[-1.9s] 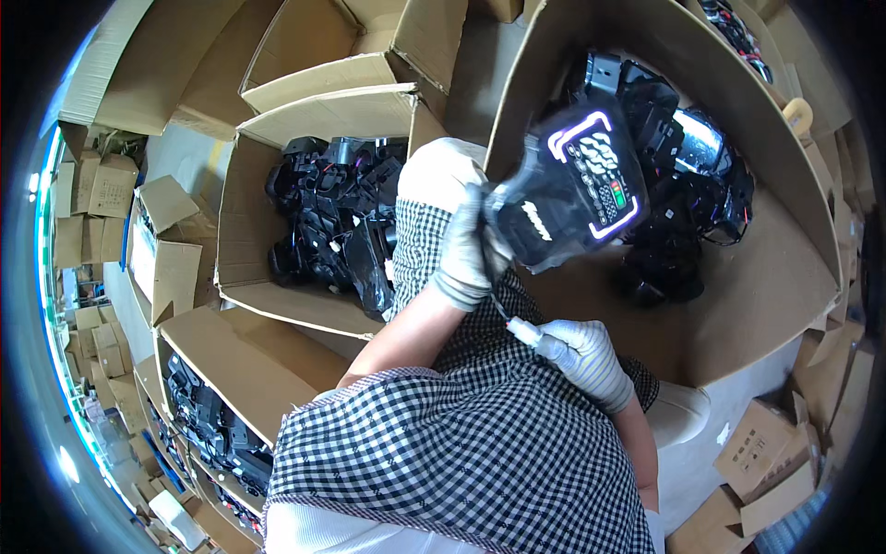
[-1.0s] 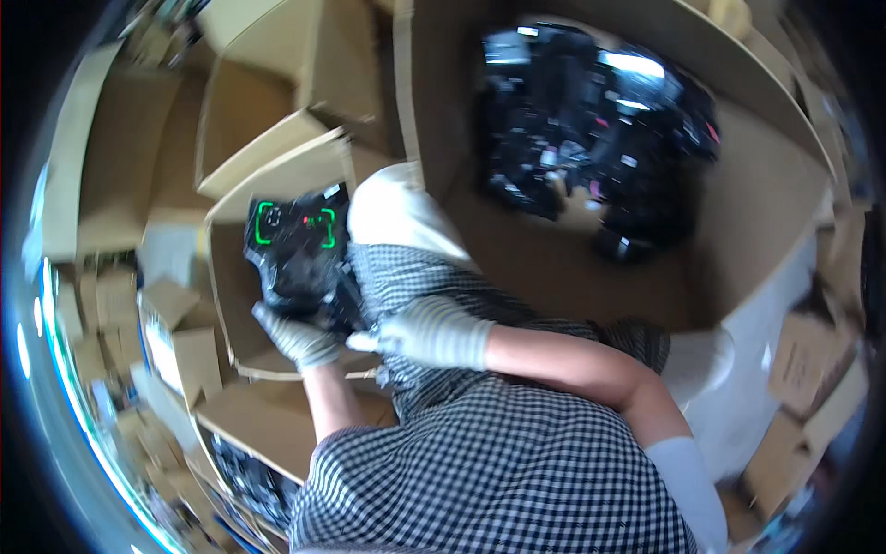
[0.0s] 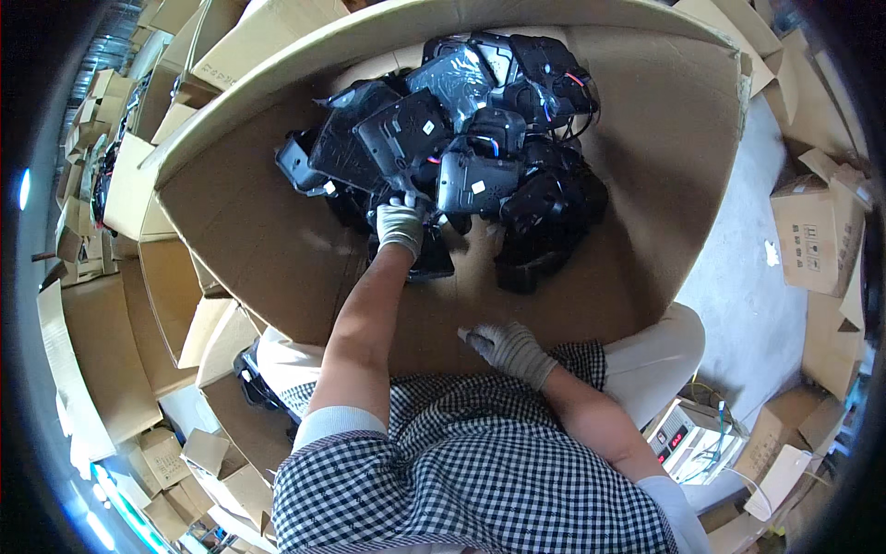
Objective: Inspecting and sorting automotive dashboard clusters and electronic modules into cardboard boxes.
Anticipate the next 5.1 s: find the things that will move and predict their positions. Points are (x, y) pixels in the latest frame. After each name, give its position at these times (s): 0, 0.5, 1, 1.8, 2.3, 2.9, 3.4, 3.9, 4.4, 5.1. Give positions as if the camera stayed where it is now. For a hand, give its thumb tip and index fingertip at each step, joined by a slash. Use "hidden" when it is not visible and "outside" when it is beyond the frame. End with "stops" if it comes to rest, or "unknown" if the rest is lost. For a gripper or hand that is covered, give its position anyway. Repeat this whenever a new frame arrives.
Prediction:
black dashboard cluster: (307, 166) (320, 209) (360, 346) (404, 306) (349, 335) (290, 398) (279, 397) stops
black dashboard cluster: (426, 253) (426, 253) (426, 253) (426, 253) (426, 253) (426, 253) (426, 253) (426, 253) (411, 255) (427, 304)
white test cable connector: (465, 334) (457, 338) (449, 397) (435, 446) (442, 431) (345, 445) (345, 441) (481, 355) (491, 348) (493, 336)
left hand: (415, 219)/(418, 203) (383, 229)/(381, 204) (436, 414)/(444, 367) (472, 335)/(466, 326) (291, 374)/(293, 348) (288, 435)/(283, 424) (270, 423)/(275, 410) (336, 319)/(329, 310) (388, 260)/(397, 251) (431, 323)/(434, 314)
right hand: (468, 340)/(468, 332) (462, 349)/(470, 346) (457, 407)/(458, 394) (442, 458)/(450, 447) (450, 438)/(449, 432) (336, 451)/(356, 441) (354, 444)/(368, 437) (487, 370)/(494, 365) (507, 358)/(496, 343) (495, 348)/(504, 353)

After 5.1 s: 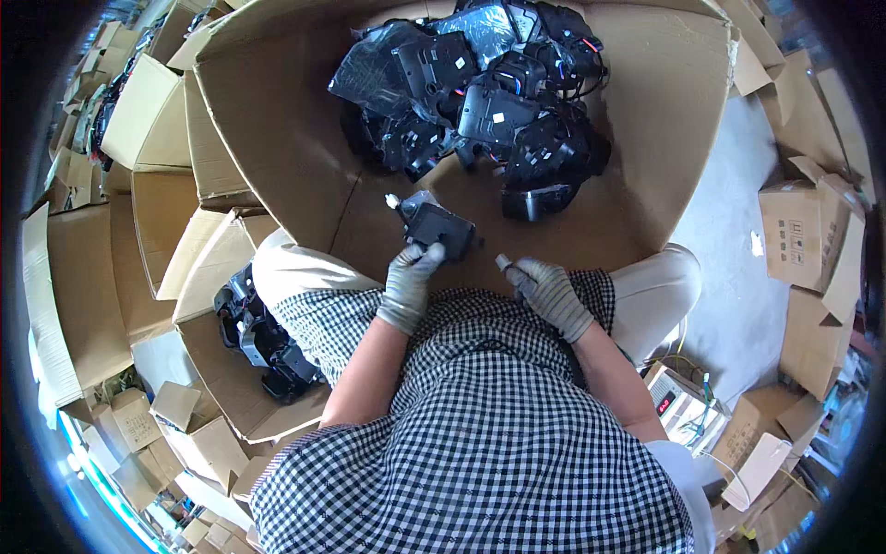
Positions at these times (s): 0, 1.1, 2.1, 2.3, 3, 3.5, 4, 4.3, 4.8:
black dashboard cluster: (440, 229) (427, 269) (436, 263) (447, 249) (246, 253) (263, 319) (252, 309) hidden hidden
white test cable connector: (504, 263) (474, 337) (456, 345) (444, 358) (451, 341) (363, 365) (377, 384) (491, 289) (477, 283)
left hand: (443, 246)/(444, 242) (459, 340)/(462, 319) (448, 308)/(460, 291) (445, 236)/(425, 231) (256, 319)/(247, 279) (270, 336)/(267, 332) (280, 319)/(265, 308) (353, 216)/(340, 190) (519, 93)/(487, 77)
right hand: (506, 274)/(512, 283) (474, 342)/(485, 342) (459, 353)/(469, 350) (455, 372)/(441, 362) (455, 348)/(455, 347) (363, 368)/(370, 360) (384, 387)/(403, 382) (490, 295)/(490, 302) (479, 282)/(479, 287)

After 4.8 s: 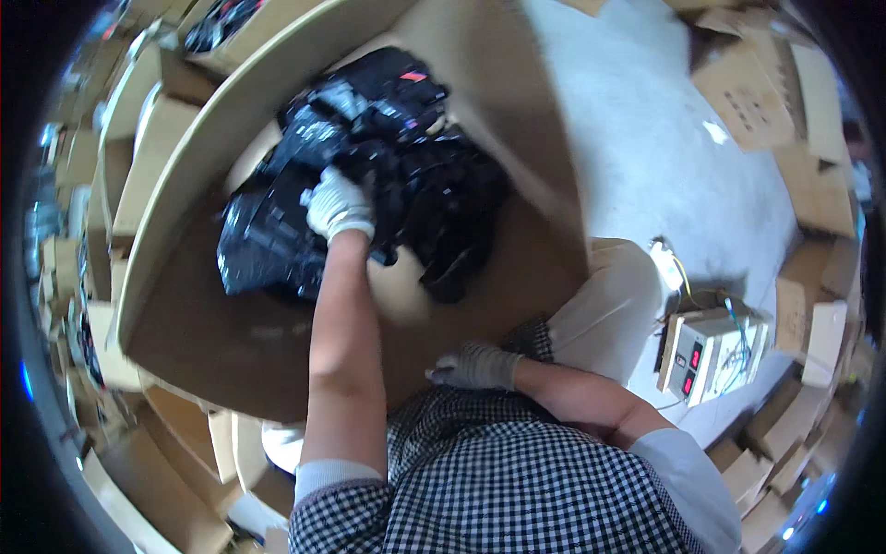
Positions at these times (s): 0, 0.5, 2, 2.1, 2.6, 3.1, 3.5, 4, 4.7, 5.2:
black dashboard cluster: (284, 222) (301, 228) (401, 382) (412, 364) (432, 326) (340, 368) (265, 470) (249, 438) hidden hidden
black dashboard cluster: hidden hidden hidden hidden hidden hidden hidden (355, 283) (414, 189) (415, 204)
white test cable connector: (432, 374) hidden (447, 471) (441, 474) (411, 484) (382, 492) (361, 498) (358, 507) (428, 325) (431, 329)
left hand: (367, 174)/(332, 177) (350, 248)/(343, 255) (402, 420)/(411, 409) (376, 382)/(370, 376) (427, 323)/(438, 312) (354, 425)/(335, 394) (270, 496)/(262, 477) (241, 462)/(239, 446) (395, 195)/(390, 181) (402, 288)/(391, 277)
right hand: (430, 378)/(439, 372) (432, 363)/(438, 356) (460, 470)/(461, 465) (462, 476)/(458, 473) (460, 481)/(453, 474) (460, 451)/(453, 454) (358, 501)/(362, 493) (356, 508)/(373, 494) (430, 324)/(448, 324) (434, 330)/(451, 328)

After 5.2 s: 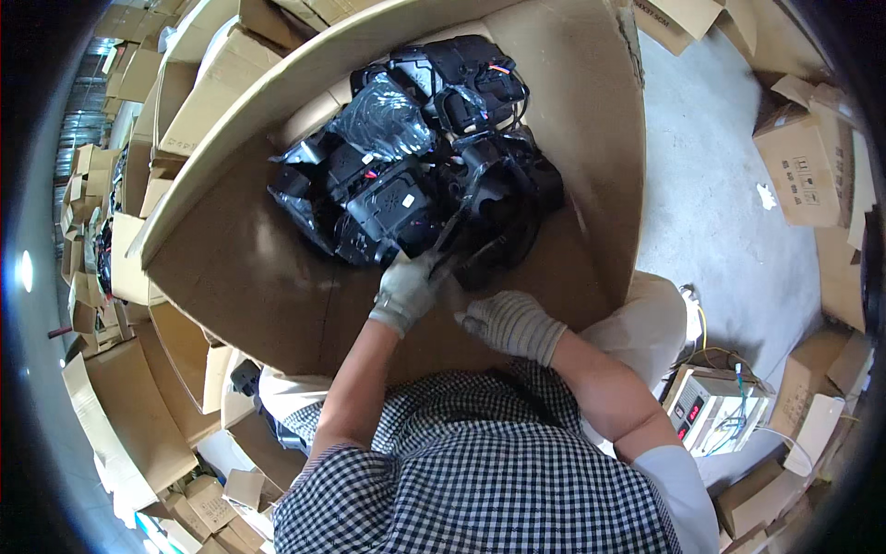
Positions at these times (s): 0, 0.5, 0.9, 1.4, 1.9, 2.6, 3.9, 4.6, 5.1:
black dashboard cluster: (478, 194) (339, 381) (359, 382) (362, 375) (443, 343) (251, 431) (263, 423) hidden hidden
black dashboard cluster: hidden hidden hidden hidden hidden hidden (379, 162) (464, 110) (466, 132)
white test cable connector: (461, 317) (450, 355) (424, 404) (459, 426) (453, 454) (435, 442) (366, 456) (434, 308) (440, 306)
left hand: (442, 271)/(434, 258) (381, 385)/(383, 369) (424, 421)/(424, 397) (457, 428)/(454, 408) (417, 315)/(415, 308) (293, 423)/(286, 389) (246, 441)/(245, 429) (501, 166)/(495, 149) (463, 183)/(464, 177)
right hand: (463, 319)/(479, 322) (455, 361)/(457, 369) (437, 416)/(425, 405) (464, 427)/(472, 436) (458, 468)/(462, 459) (433, 454)/(454, 447) (368, 463)/(395, 453) (443, 309)/(454, 310) (445, 309)/(448, 306)

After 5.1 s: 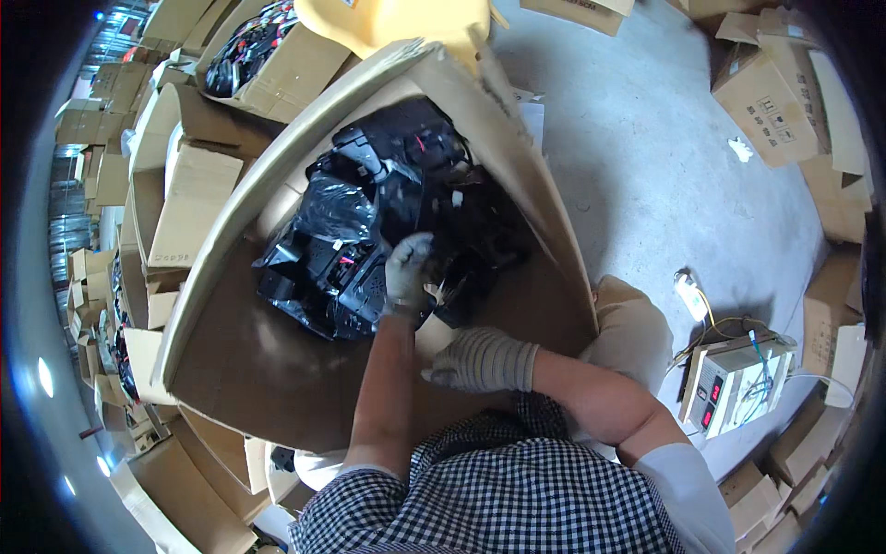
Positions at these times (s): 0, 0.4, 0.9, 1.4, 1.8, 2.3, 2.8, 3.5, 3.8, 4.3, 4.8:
black dashboard cluster: (408, 205) (401, 368) (385, 420) (373, 462) (403, 402) (351, 452) (291, 501) (334, 481) (317, 487) stops
black dashboard cluster: (413, 138) (398, 234) (359, 389) (370, 380) (370, 380) (370, 380) (370, 380) (370, 380) (370, 380) (402, 347) (394, 431)
white test cable connector: (428, 374) (443, 369) (409, 468) (423, 484) (402, 495) (380, 505) (362, 513) (374, 525) (394, 491) (471, 451) (389, 452)
left hand: (424, 247)/(425, 239) (403, 373)/(401, 363) (394, 471)/(385, 454) (433, 473)/(417, 460) (448, 410)/(442, 398) (338, 464)/(341, 449) (317, 527)/(304, 508) (336, 512)/(331, 504) (290, 503)/(284, 497) (501, 381)/(502, 372) (399, 446)/(393, 418)
right hand: (431, 378)/(436, 371) (443, 379)/(468, 368) (415, 474)/(423, 468) (421, 484)/(439, 491) (447, 502)/(448, 499) (448, 502)/(441, 498) (358, 518)/(366, 510) (387, 541)/(402, 527) (397, 500)/(417, 487) (480, 465)/(478, 451) (396, 462)/(405, 459)

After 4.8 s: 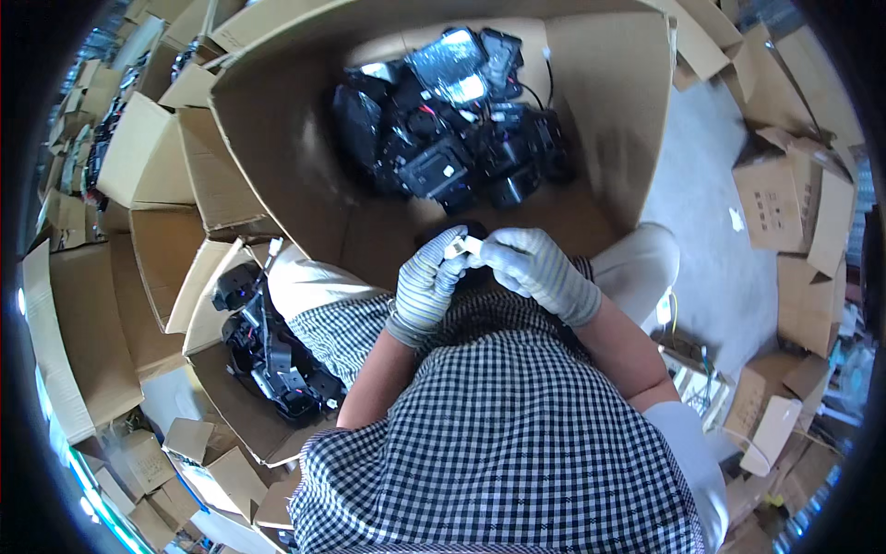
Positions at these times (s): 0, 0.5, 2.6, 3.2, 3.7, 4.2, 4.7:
black dashboard cluster: (464, 242) (459, 259) (257, 345) (257, 318) hidden hidden hidden
black dashboard cluster: (509, 169) (509, 169) (509, 169) (509, 169) (502, 188) (491, 177) (470, 249)
white test cable connector: (473, 245) (479, 316) (350, 368) (464, 277) (480, 237) (499, 220) (495, 310)
left hand: (463, 260)/(461, 235) (466, 318)/(475, 291) (264, 390)/(253, 373) (347, 204)/(346, 187) (479, 162)/(466, 155) (478, 231)/(471, 214) (481, 321)/(482, 302)
right hand: (484, 253)/(478, 266) (482, 316)/(485, 333) (347, 371)/(364, 366) (469, 285)/(469, 282) (490, 235)/(484, 243) (507, 220)/(502, 236) (500, 312)/(516, 313)

